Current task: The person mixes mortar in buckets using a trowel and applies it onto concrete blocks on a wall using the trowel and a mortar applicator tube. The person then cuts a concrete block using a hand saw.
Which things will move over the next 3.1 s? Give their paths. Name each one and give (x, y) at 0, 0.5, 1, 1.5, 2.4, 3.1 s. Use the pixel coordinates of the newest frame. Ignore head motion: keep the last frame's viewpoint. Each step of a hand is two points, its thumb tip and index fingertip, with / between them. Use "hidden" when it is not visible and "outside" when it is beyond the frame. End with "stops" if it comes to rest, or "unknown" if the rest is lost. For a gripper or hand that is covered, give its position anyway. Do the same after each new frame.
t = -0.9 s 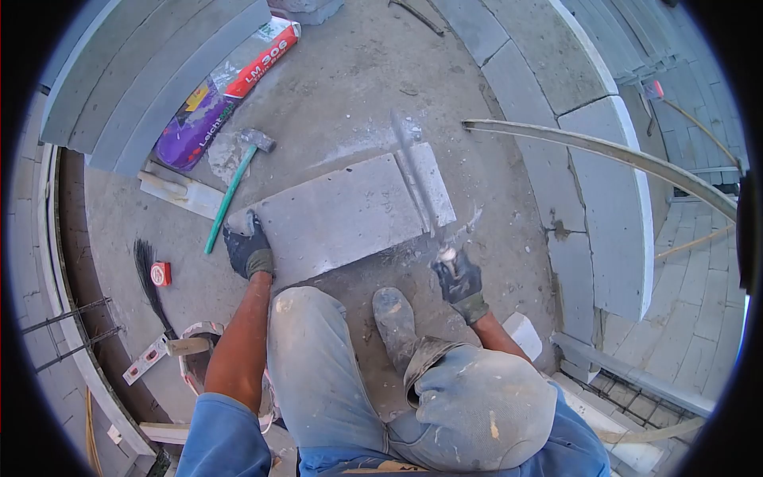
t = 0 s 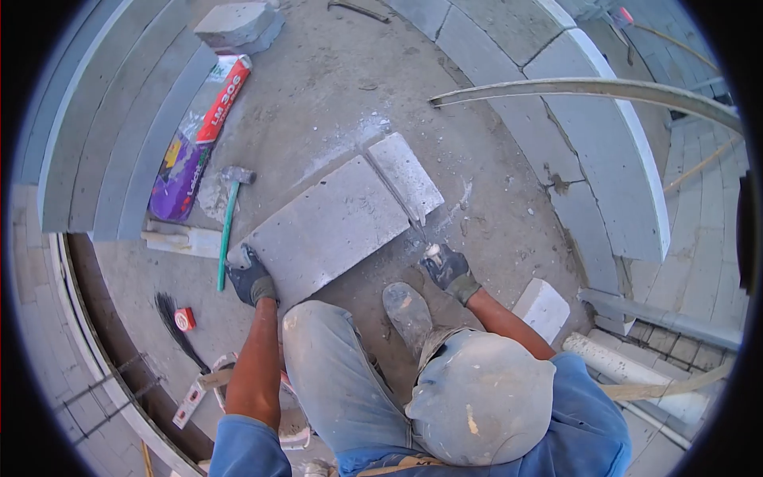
large gray concrete block: (324, 231) (316, 239) (289, 237) (304, 259) (301, 256) (306, 247)
hand saw: (403, 209) (385, 181) (338, 131) (409, 155) (388, 198) (403, 217)
left hand: (247, 248)/(227, 263) (226, 240)/(237, 249) (223, 282)/(222, 273) (220, 304)/(219, 297) (222, 298)/(220, 293) (223, 298)/(206, 287)
right hand: (423, 260)/(434, 246) (417, 237)/(422, 219) (365, 203)/(370, 181) (444, 230)/(449, 205) (423, 254)/(429, 243) (426, 257)/(429, 249)

